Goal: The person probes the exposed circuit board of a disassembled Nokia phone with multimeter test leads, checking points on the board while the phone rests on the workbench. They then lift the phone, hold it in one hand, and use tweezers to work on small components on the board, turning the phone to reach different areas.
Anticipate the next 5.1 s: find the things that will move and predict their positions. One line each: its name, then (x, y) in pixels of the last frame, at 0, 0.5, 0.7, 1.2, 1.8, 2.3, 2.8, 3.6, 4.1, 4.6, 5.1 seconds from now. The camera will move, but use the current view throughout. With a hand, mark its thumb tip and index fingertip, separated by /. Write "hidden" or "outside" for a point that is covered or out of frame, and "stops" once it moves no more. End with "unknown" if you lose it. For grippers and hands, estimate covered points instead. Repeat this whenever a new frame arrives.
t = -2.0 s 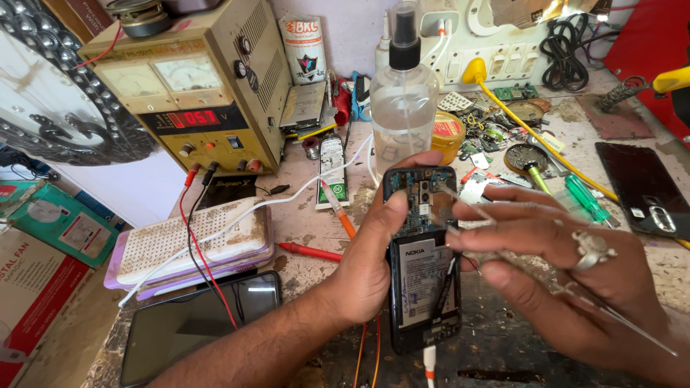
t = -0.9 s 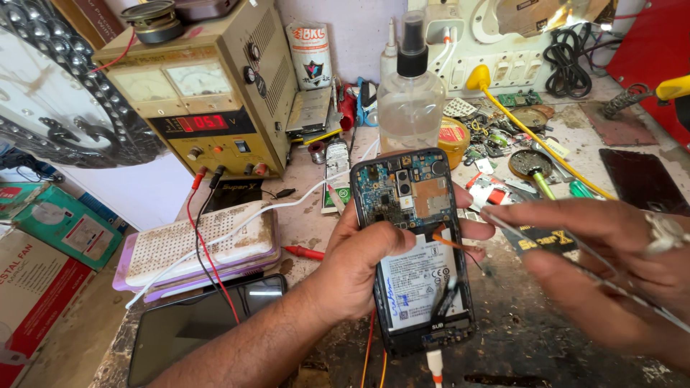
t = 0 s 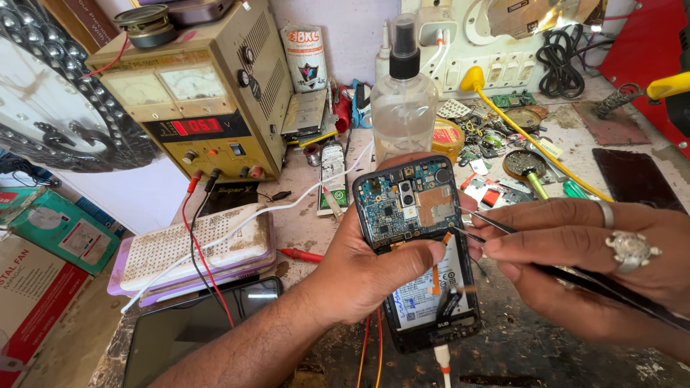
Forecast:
disassembled Nokia phone: (418, 251) (417, 249) (417, 248) (430, 271) (435, 281) (436, 283) (427, 268) (427, 272) stops
metal tweezers: (577, 276) (554, 299) (559, 301) (597, 213) (612, 200) (600, 190) (574, 271) (488, 303) (490, 303) (491, 301) (488, 297)
left hand: (437, 254)/(430, 164) (432, 245)/(436, 181) (434, 247)/(436, 176) (447, 273)/(462, 178) (448, 278)/(463, 183) (448, 274)/(464, 184) (348, 188)/(437, 163) (338, 188)/(411, 167) (336, 188)/(412, 166) (337, 188)/(411, 167) (343, 183)/(416, 170)
right hand: (512, 271)/(494, 239) (501, 285)/(482, 251) (504, 274)/(487, 234) (567, 214)/(565, 183) (591, 203)/(564, 161) (579, 204)/(567, 164) (523, 273)/(536, 233) (471, 352)/(468, 303) (468, 347)/(459, 301) (473, 343)/(468, 302) (470, 342)/(461, 298)

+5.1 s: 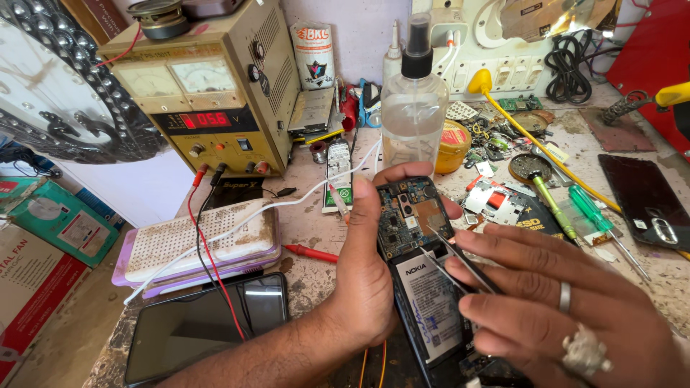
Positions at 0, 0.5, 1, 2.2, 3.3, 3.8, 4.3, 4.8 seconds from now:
disassembled Nokia phone: (429, 276) (410, 264) (406, 260) (410, 252) (408, 201) (431, 212) (426, 208) (424, 204)
metal tweezers: (492, 299) (458, 298) (450, 291) (456, 287) (559, 300) (495, 302) (495, 302) (474, 298)
left hand: (349, 181)/(422, 170) (326, 184)/(392, 164) (325, 182)/(390, 161) (339, 178)/(390, 152) (385, 225)/(366, 134) (435, 250)/(390, 161) (448, 241)/(388, 163) (450, 229)/(384, 160)
right hand: (472, 343)/(466, 299) (452, 342)/(430, 285) (450, 352)/(423, 281) (435, 351)/(433, 267) (500, 299)/(487, 254) (490, 337)/(467, 285) (490, 332)/(467, 281) (459, 335)/(447, 275)

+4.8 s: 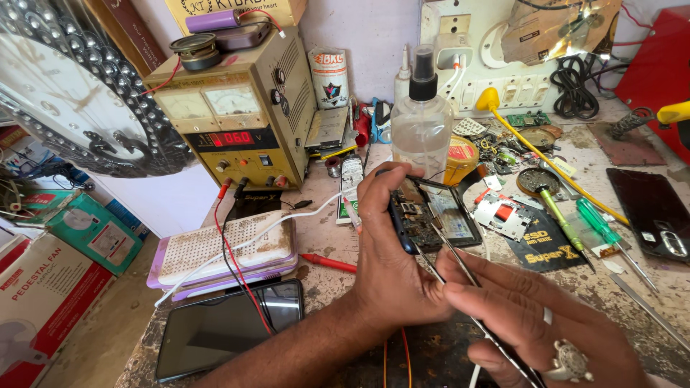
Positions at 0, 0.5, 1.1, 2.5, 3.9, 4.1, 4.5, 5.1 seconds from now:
disassembled Nokia phone: (432, 216) (431, 216) (434, 220) (456, 275) (442, 298) (446, 297) (445, 300) (439, 292)
metal tweezers: (482, 307) (484, 313) (479, 315) (609, 217) (620, 186) (618, 208) (603, 241) (617, 210)
left hand: (458, 240)/(394, 174) (464, 246)/(395, 178) (465, 251)/(395, 185) (417, 281)/(437, 175) (388, 216)/(467, 205) (388, 220)/(477, 209) (383, 215)/(485, 213) (383, 216)/(484, 220)
right hand: (468, 344)/(455, 284) (471, 343)/(449, 284) (471, 355)/(455, 302) (574, 231)/(587, 203) (580, 201)/(577, 161) (565, 221)/(582, 183) (556, 242)/(583, 212) (553, 227)/(575, 194)

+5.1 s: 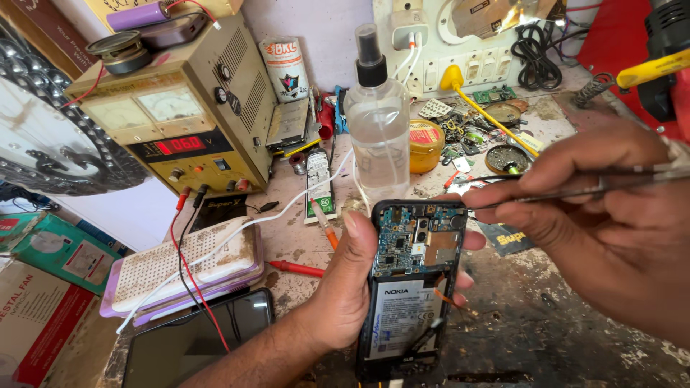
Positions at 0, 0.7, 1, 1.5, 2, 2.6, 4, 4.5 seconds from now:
metal tweezers: (582, 183) (575, 190) (577, 197) (575, 209) (576, 187) (571, 228) (569, 236) (571, 193)
left hand: (345, 214)/(455, 204) (328, 201)/(455, 201) (329, 200)/(458, 197) (337, 201)/(459, 205) (336, 198)/(459, 209) (349, 196)/(459, 205) (363, 202)/(464, 218) (372, 205)/(465, 226)
right hand: (522, 206)/(540, 171) (531, 198)/(545, 168) (531, 207)/(542, 180) (520, 211)/(545, 183) (530, 208)/(557, 172) (511, 230)/(520, 208) (513, 230)/(519, 209) (519, 212)/(536, 179)

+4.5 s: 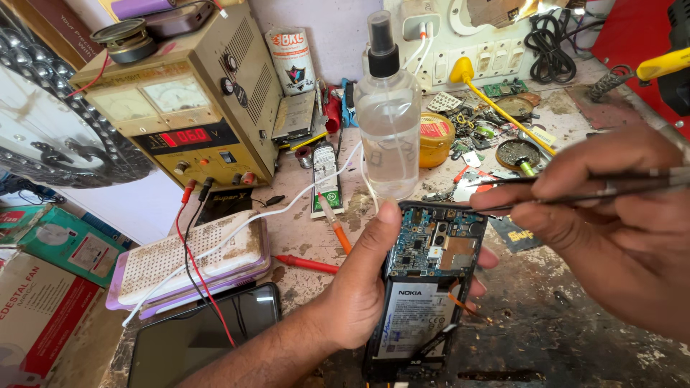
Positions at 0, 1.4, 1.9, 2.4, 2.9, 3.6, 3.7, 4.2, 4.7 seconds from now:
disassembled Nokia phone: (424, 289) (438, 311) (436, 303) (431, 298) (430, 297) (434, 289) stops
metal tweezers: (588, 189) (577, 158) (574, 165) (578, 183) (582, 189) (534, 296) (533, 296) (507, 296) (506, 293)
left hand: (381, 199)/(475, 222) (413, 220)/(498, 266) (402, 208)/(491, 250) (397, 206)/(489, 235) (397, 203)/(489, 229) (378, 193)/(475, 197) (380, 194)/(475, 198) (380, 196)/(474, 201) (384, 198)/(475, 206)
right hand: (532, 207)/(550, 174) (523, 208)/(519, 190) (539, 195)/(539, 168) (530, 215)/(537, 182) (534, 215)/(542, 175) (493, 306)/(496, 276) (489, 310)/(484, 276) (487, 318)/(458, 273) (494, 304)/(470, 262)

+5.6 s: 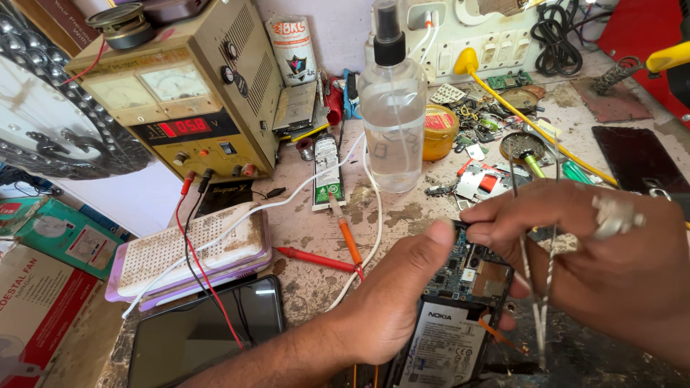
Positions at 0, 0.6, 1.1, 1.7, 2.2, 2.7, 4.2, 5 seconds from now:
disassembled Nokia phone: (455, 305) (428, 284) (423, 277) (417, 270) (425, 278) (430, 285) (433, 271) (441, 265)
metal tweezers: (537, 259) (594, 185) (584, 224) (592, 192) (568, 196) (570, 180) (573, 241) (580, 213)
left hand: (434, 222)/(503, 262) (370, 176)/(483, 192) (359, 165)/(467, 178) (349, 162)/(456, 167) (360, 174)/(462, 175) (368, 179)/(469, 178) (444, 208)/(436, 203) (418, 199)/(447, 190)
right hand: (499, 250)/(491, 227) (607, 188)/(559, 163) (551, 235)/(545, 205) (550, 204)/(534, 172) (527, 209)/(519, 191) (532, 198)/(516, 185) (488, 251)/(510, 225) (500, 229)/(509, 203)

